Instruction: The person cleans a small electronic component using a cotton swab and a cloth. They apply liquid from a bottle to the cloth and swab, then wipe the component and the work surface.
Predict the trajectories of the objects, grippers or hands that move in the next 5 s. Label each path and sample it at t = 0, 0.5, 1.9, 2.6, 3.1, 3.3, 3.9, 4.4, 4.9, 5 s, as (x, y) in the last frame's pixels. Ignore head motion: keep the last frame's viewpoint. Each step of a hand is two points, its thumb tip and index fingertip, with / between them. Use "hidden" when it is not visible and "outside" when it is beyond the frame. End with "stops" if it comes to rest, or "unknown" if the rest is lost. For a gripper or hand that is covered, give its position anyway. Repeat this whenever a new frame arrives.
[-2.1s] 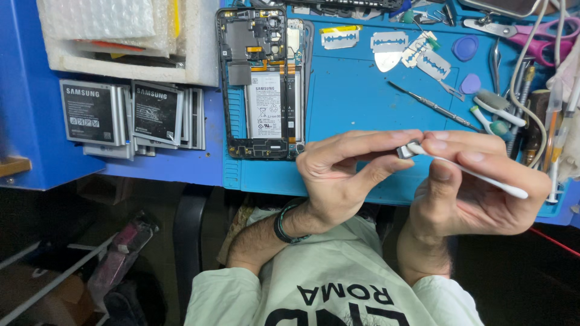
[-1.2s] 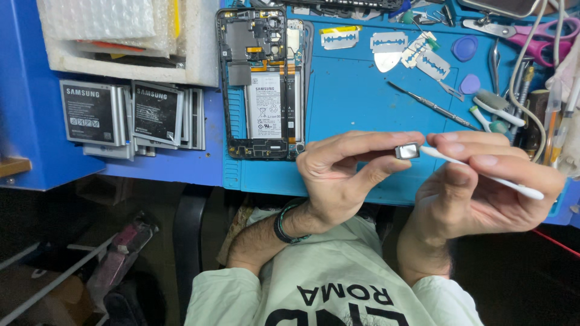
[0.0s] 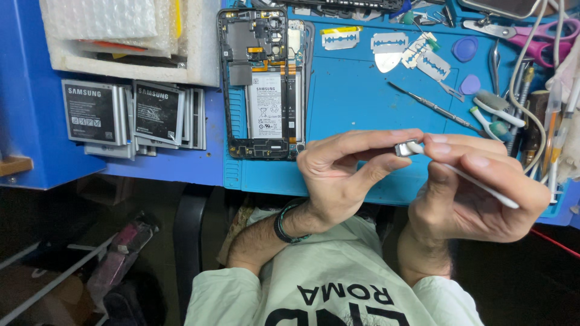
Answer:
small rectangular electronic component: (406, 149) (407, 151) (405, 157) (403, 152) (397, 149) (391, 135) (393, 152) (395, 156) (400, 164) (399, 165)
white cotton swab: (466, 176) (464, 175) (468, 175) (492, 182) (493, 171) (486, 164) (507, 181) (493, 172) outside outside
left hand: (410, 165)/(410, 141) (410, 165)/(411, 143) (405, 169)/(415, 149) (400, 164)/(409, 142) (390, 162)/(402, 142) (383, 147)/(390, 129) (388, 167)/(390, 147) (390, 169)/(392, 152) (395, 174)/(394, 161) (394, 175)/(392, 161)
right hand: (446, 168)/(482, 168) (445, 167)/(479, 169) (450, 172)/(492, 174) (476, 180)/(507, 176) (483, 174)/(503, 165) (466, 159)/(488, 160) (481, 169)/(492, 162) (462, 166)/(468, 165) outside outside

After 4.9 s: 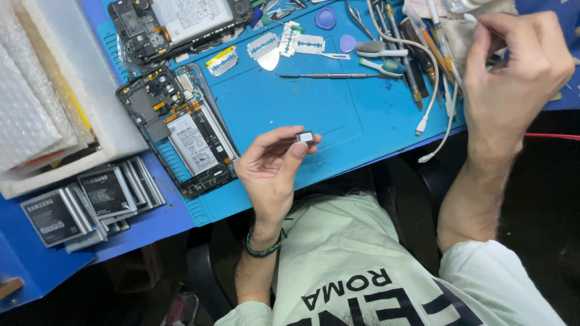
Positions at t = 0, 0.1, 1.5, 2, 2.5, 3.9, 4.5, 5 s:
small rectangular electronic component: (305, 137) (305, 138) (289, 148) (289, 152) (288, 142) (282, 137) (284, 136) (291, 133)
white cotton swab: (473, 20) (473, 18) hidden hidden (411, 48) stops
metal spudger tool: (333, 76) (333, 76) (333, 76) (333, 76) (333, 76) (367, 47) (407, 79) (392, 87)
left hand: (304, 147)/(301, 136) (303, 148)/(301, 137) (288, 160)/(287, 146) (288, 163)/(286, 151) (288, 153)/(285, 139) (284, 147)/(280, 139) (284, 145)/(282, 131) (288, 142)/(289, 127)

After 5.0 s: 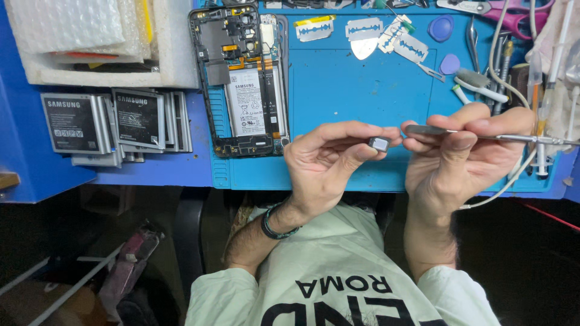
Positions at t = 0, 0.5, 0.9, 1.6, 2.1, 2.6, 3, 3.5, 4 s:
small rectangular electronic component: (379, 144) (377, 144) (370, 144) (367, 140) stops
metal spudger tool: (494, 137) (474, 154) (459, 161) (450, 163) stops
left hand: (373, 152)/(377, 136) (372, 153)/(377, 137) (363, 146)/(372, 137) stops
right hand: (462, 138)/(479, 134) (442, 152)/(464, 146) (428, 157)/(454, 153) (415, 156)/(446, 156) (413, 156)/(444, 157) (414, 158)/(444, 159) (411, 158)/(442, 158) (413, 157)/(443, 157) (417, 157)/(447, 157)

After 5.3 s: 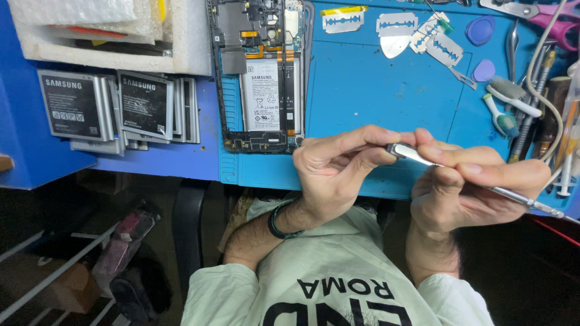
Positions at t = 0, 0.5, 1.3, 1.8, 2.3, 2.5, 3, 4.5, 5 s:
small rectangular electronic component: (395, 149) (387, 150) (358, 143) (365, 144) (370, 146) (371, 145) (384, 146) (399, 148) (398, 146)
metal spudger tool: (487, 186) outside outside outside outside outside outside (563, 191) (554, 189)
left hand: (390, 155)/(399, 143) (381, 159)/(382, 145) (370, 153)/(365, 137) (373, 157)/(369, 139) (375, 160)/(372, 141) (376, 158)/(372, 141) (381, 159)/(382, 142) (396, 158)/(401, 143) (393, 161)/(395, 142)
right hand: (446, 173)/(477, 176) (566, 183)/(548, 188) outside outside outside (531, 218)/(533, 199) (487, 178)/(493, 176) (485, 169)/(505, 160) (523, 179)/(521, 169)

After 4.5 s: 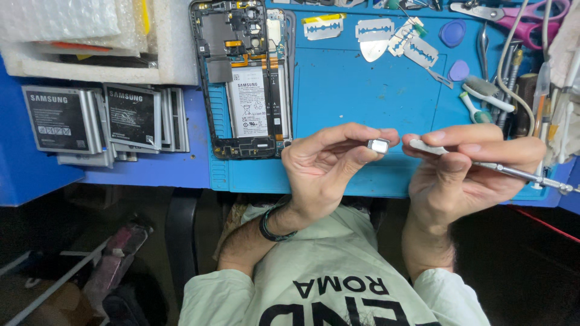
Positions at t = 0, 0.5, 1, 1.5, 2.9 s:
small rectangular electronic component: (379, 146) (378, 144) (385, 142) (362, 128) (489, 226)
metal spudger tool: (494, 167) (515, 174) outside outside (576, 241)
left hand: (377, 155)/(381, 141) (374, 157)/(375, 140) (385, 155)/(393, 148) (370, 143)/(381, 131) outside
right hand: (458, 161)/(476, 151) (498, 170)/(496, 160) (511, 183)/(503, 178) (467, 163)/(468, 157) (576, 138)/outside

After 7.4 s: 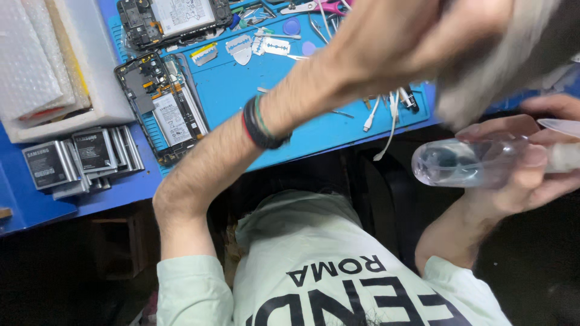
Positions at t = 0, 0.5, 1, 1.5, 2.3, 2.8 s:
beige cleaning cloth: hidden (369, 254) (351, 203) (359, 209) (369, 212) (371, 215)
clear plastic pump bottle: (489, 161) (446, 234) (396, 195) (408, 205) (427, 220) (428, 212)
right hand: (541, 153)/(545, 148) (407, 251)/(408, 233) (372, 197)/(373, 194) (374, 207)/(389, 196) (386, 217)/(400, 214) (392, 201)/(410, 201)

